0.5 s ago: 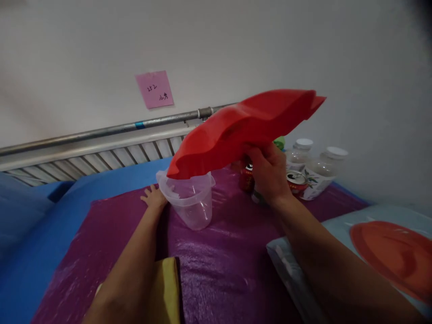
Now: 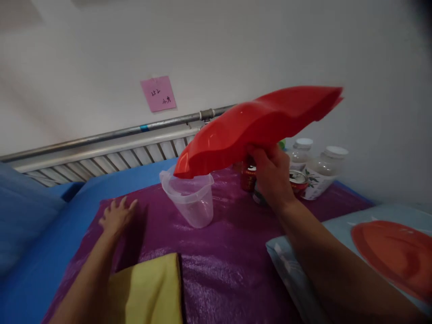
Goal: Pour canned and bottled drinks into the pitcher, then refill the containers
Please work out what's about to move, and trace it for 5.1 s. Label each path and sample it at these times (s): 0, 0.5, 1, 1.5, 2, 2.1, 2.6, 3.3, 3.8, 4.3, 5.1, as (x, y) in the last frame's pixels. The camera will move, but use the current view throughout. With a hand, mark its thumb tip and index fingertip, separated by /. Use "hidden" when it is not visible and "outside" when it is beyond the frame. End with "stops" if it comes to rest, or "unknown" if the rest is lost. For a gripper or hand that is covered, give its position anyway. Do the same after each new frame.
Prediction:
red scalloped plastic bowl: (253, 129) (234, 132) (250, 124) (224, 164) (224, 207) (224, 208) (224, 212) stops
clear plastic pitcher: (191, 197) (191, 197) (193, 203) (144, 220) (162, 213) (164, 213) (169, 215) stops
green and white can: hidden hidden hidden hidden (268, 189) (268, 189) (267, 187) (264, 191) (266, 196) (201, 265) (97, 204)
right hand: (248, 146)/(249, 151) (245, 152)/(246, 158) (256, 152)/(258, 157) (251, 176)/(252, 178) (239, 200)/(241, 206) (238, 203)/(242, 208) (264, 193)/(261, 190) (268, 195)/(262, 185) (280, 208)/(266, 197) (217, 289)/(202, 301) (220, 191)/(216, 183)

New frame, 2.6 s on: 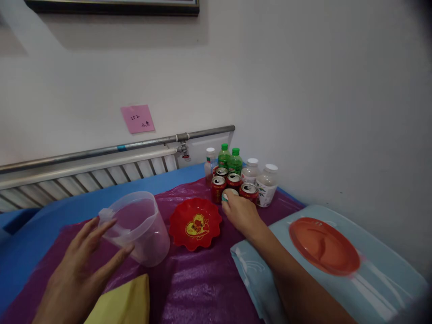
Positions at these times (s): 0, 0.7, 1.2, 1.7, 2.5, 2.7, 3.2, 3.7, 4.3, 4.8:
green and white can: (229, 198) (229, 201) (225, 204) (165, 268) (64, 219) (71, 208) (97, 197) (98, 200) (103, 200) (111, 200)
left hand: (123, 245)/(113, 223) (132, 280)/(124, 250) (180, 269)/(178, 244) (145, 267)/(164, 261) (32, 229)/(38, 215) (51, 207)/(45, 195) (86, 187)/(69, 174) (90, 193)/(74, 182) (100, 193)/(84, 182) (112, 196)/(94, 181)
right hand: (225, 202)/(225, 200) (230, 204)/(226, 196) (231, 212)/(222, 205) (170, 275)/(158, 287) (183, 200)/(182, 195) (193, 200)/(192, 198) (194, 201)/(194, 201) (194, 203)/(194, 202) stops

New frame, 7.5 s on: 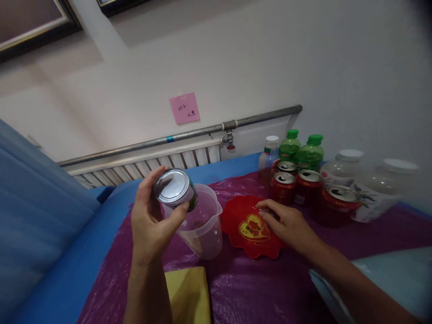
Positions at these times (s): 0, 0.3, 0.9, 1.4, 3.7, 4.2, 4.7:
green and white can: (177, 192) (175, 192) (177, 194) (152, 190) (155, 199) stops
red can with yellow lettering: (283, 187) (283, 187) (283, 187) (283, 187) (283, 187) (285, 186) (304, 185)
left hand: (187, 201)/(161, 168) (186, 203)/(157, 168) (183, 201)/(154, 166) (141, 180)/(137, 177) unknown
right hand: (261, 210)/(256, 211) (261, 211)/(256, 211) (262, 211)/(256, 211) (261, 211)/(256, 211) (283, 195)/(276, 190) (284, 190)/(281, 183) (295, 188)/(294, 184)

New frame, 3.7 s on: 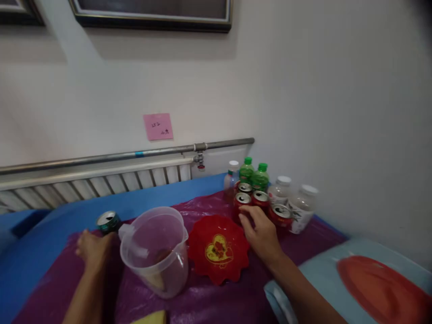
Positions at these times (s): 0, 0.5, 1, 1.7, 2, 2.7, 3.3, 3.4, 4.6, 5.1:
red can with yellow lettering: (242, 204) (243, 205) (255, 206) (237, 293) (196, 264) (130, 216) (128, 217) (127, 217) (133, 218) (133, 218)
right hand: (241, 214)/(236, 210) (243, 209)/(240, 202) (250, 208)/(249, 204) (255, 287)/(257, 271) (230, 293)/(229, 242) (224, 239)/(219, 230) (221, 236)/(217, 229) stops

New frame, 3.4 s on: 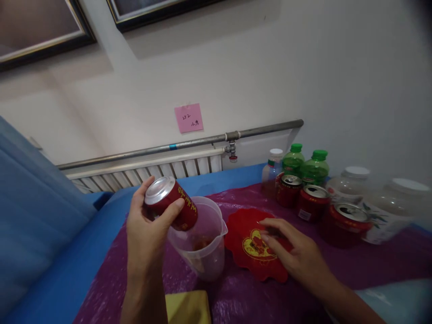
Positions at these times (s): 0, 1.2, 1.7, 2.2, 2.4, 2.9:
red can with yellow lettering: (171, 203) (175, 205) (176, 206) (176, 206) (173, 205) (158, 210)
left hand: (180, 196)/(152, 177) (184, 198)/(157, 178) (185, 199)/(158, 177) (185, 198)/(158, 176) (182, 197)/(147, 175) (160, 198)/(127, 176)

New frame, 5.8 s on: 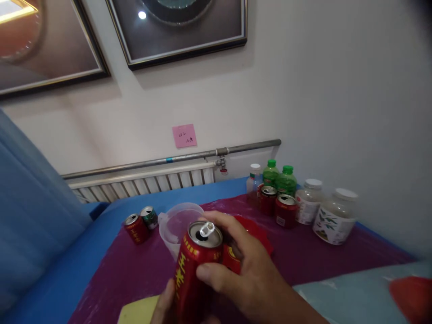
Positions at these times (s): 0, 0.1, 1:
red can with yellow lettering: (197, 270) (175, 252) (168, 207)
right hand: (201, 269)/(200, 217) (198, 249)/(202, 202) (222, 222)/(218, 216)

